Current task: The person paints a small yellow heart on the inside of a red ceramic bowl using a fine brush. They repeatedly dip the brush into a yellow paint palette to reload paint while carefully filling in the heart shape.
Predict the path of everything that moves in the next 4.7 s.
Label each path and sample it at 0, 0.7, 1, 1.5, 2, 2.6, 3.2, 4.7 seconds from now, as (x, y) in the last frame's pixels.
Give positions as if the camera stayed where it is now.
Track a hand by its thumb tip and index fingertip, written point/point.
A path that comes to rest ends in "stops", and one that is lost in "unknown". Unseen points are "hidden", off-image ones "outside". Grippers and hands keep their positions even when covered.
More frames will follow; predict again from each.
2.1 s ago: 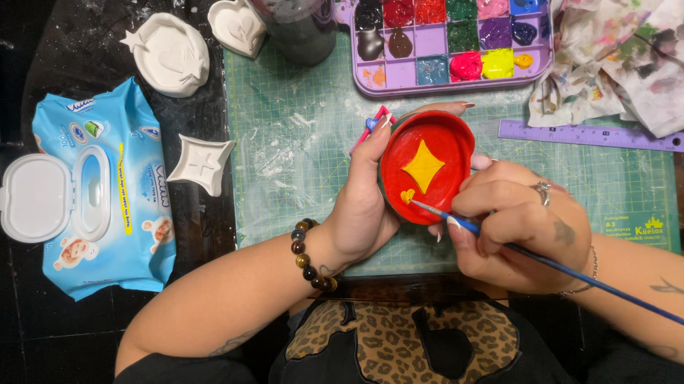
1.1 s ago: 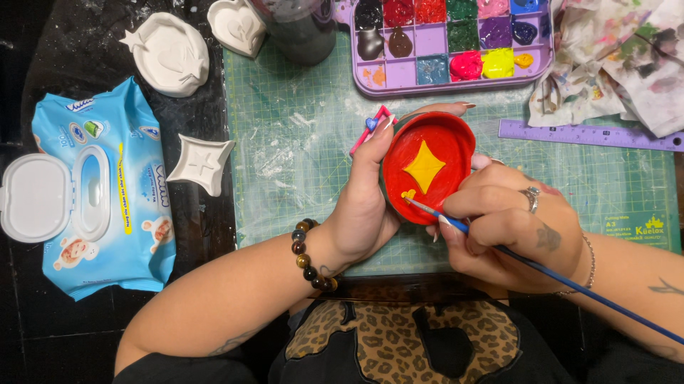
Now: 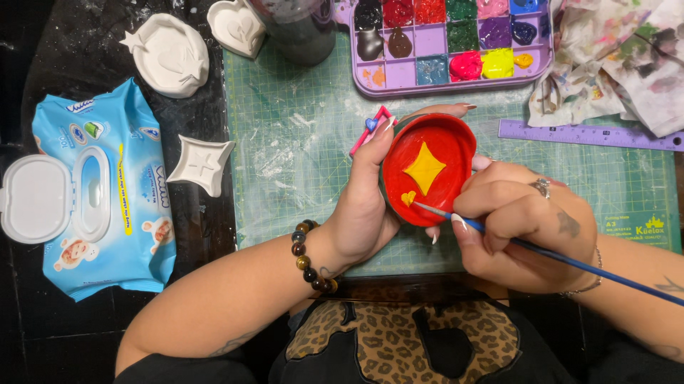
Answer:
fine blue paintbrush: (554, 256) (545, 268) (543, 268) (544, 267) (551, 259) (547, 263) (560, 219) (556, 217)
left hand: (390, 123)/(463, 115) (391, 126)/(459, 116) (391, 124)/(460, 120) (392, 123)/(463, 116) (391, 124)/(464, 115) (392, 123)/(462, 118) (399, 123)/(467, 120) (408, 126)/(465, 116)
right hand: (457, 225)/(498, 240) (448, 229)/(482, 243) (446, 230)/(479, 243) (446, 229)/(475, 238) (455, 228)/(495, 241) (450, 225)/(478, 239) (458, 209)/(500, 220) (452, 211)/(490, 219)

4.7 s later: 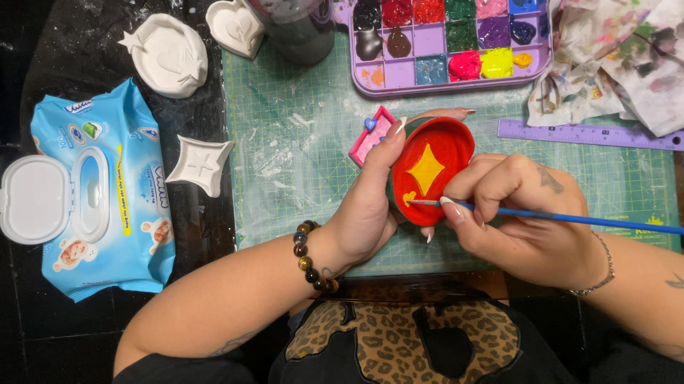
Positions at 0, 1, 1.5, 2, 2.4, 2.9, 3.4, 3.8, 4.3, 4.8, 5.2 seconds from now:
red ceramic bowl with yellow star and heart: (433, 171) (428, 168) (432, 170) (428, 168) (430, 168) (431, 168) (423, 154) (420, 151) (409, 153) stops
fine blue paintbrush: (555, 217) (562, 213) (556, 218) (559, 217) (556, 217) (558, 216) (642, 154) (664, 42) outside (669, 4) (673, 6)
left hand: (406, 126)/(464, 116) (395, 120)/(466, 118) (403, 123)/(464, 118) (394, 121)/(463, 114) (401, 123)/(462, 113) (398, 123)/(463, 114) (387, 115)/(452, 85) (382, 113)/(457, 89) (357, 103)/(452, 95) (360, 109)/(454, 109) (367, 108)/(456, 109)
right hand: (450, 211)/(489, 219) (463, 205)/(503, 215) (451, 209)/(489, 220) (459, 209)/(499, 217) (452, 205)/(491, 216) (454, 204)/(497, 218) (577, 135)/(635, 153) (669, 63)/(631, 45) outside (641, 2)/(636, 16) (606, 23)/(634, 22)

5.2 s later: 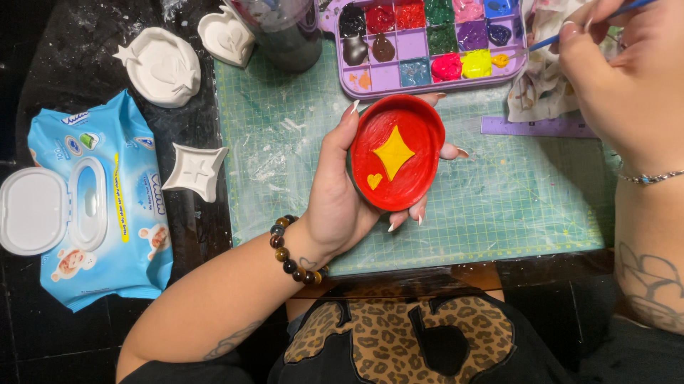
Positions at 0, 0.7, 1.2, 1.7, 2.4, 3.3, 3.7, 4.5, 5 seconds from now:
red ceramic bowl with yellow star and heart: (397, 153) (398, 152) (409, 157) (412, 162) (411, 160) (404, 157) stops
fine blue paintbrush: (628, 7) (630, 8) (615, 150) (552, 204) (541, 201) (538, 266) (513, 277) stops
left hand: (352, 109)/(436, 107) (356, 112)/(436, 111) (366, 124)/(443, 103) (374, 130)/(438, 104) (372, 125)/(436, 101) (359, 121)/(430, 99) (364, 124)/(436, 104) stops
right hand: (571, 24)/(595, 23) (579, 18)/(599, 27) (561, 155)/(569, 161) (463, 201)/(512, 223) (459, 200)/(498, 205) (465, 236)/(499, 251) (444, 237)/(475, 250) (441, 230)/(468, 246) (440, 233)/(473, 250)

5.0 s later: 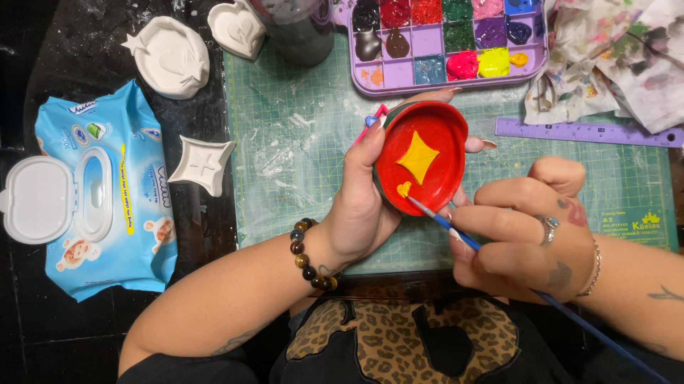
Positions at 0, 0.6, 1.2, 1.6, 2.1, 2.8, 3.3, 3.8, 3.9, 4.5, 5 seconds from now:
fine blue paintbrush: (530, 285) (533, 284) (560, 193) (554, 190) (561, 199) (560, 208) (555, 207) (558, 211) (554, 214) (557, 211) (553, 216)
right hand: (453, 239)/(488, 259) (454, 239)/(490, 258) (481, 185)/(524, 194) (468, 185)/(512, 194) (481, 185)/(527, 209) (478, 196)/(524, 210) (469, 195)/(512, 210) (473, 198)/(521, 214) (469, 200)/(515, 217) (477, 198)/(524, 214) (468, 200)/(514, 220)

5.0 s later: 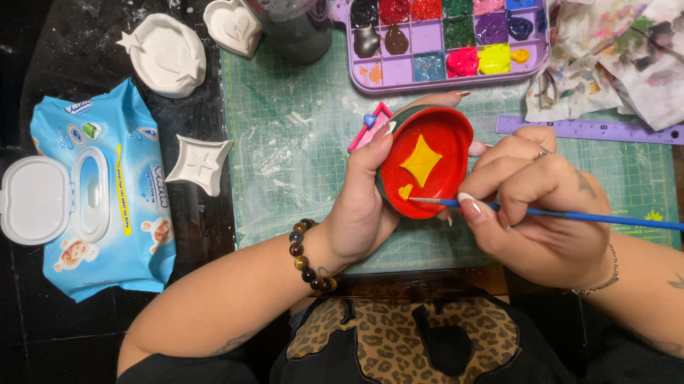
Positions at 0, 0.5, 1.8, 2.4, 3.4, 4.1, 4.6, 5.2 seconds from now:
red ceramic bowl with yellow star and heart: (425, 162) (419, 158) (412, 148) (409, 150) (424, 164) stops
fine blue paintbrush: (556, 213) (602, 183) (674, 13) (648, 15) (588, 213) (550, 224) stops
left hand: (390, 127)/(454, 102) (375, 110)/(461, 98) (371, 109)/(451, 85) (368, 111)/(449, 93) (387, 121)/(461, 108) (386, 122)/(452, 108) stops
right hand: (469, 198)/(516, 217) (526, 170)/(578, 172) (608, 17)/(638, 22) (566, 40)/(590, 45) (508, 200)/(559, 215) (461, 208)/(504, 222) (469, 205)/(507, 218) (463, 207)/(502, 221)

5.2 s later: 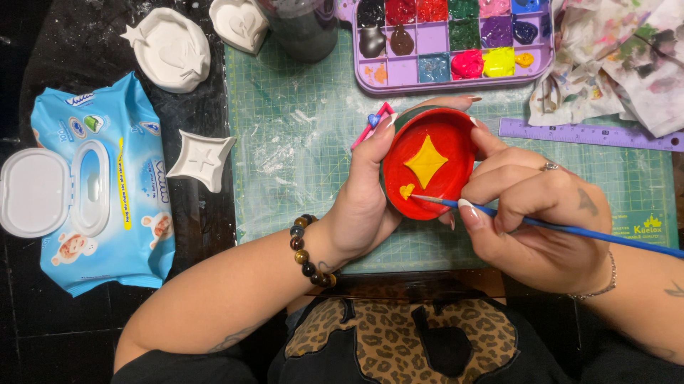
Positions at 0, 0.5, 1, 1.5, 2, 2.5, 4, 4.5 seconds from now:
fine blue paintbrush: (556, 226) (559, 222) (561, 223) (559, 226) (559, 221) (584, 230) (556, 257) (554, 258)
right hand: (469, 208)/(508, 223) (474, 202)/(513, 219) (477, 205)/(521, 219) (473, 207)/(513, 222) (476, 203)/(515, 217) (496, 207)/(550, 236) (468, 227)/(505, 241) (466, 224)/(500, 240)

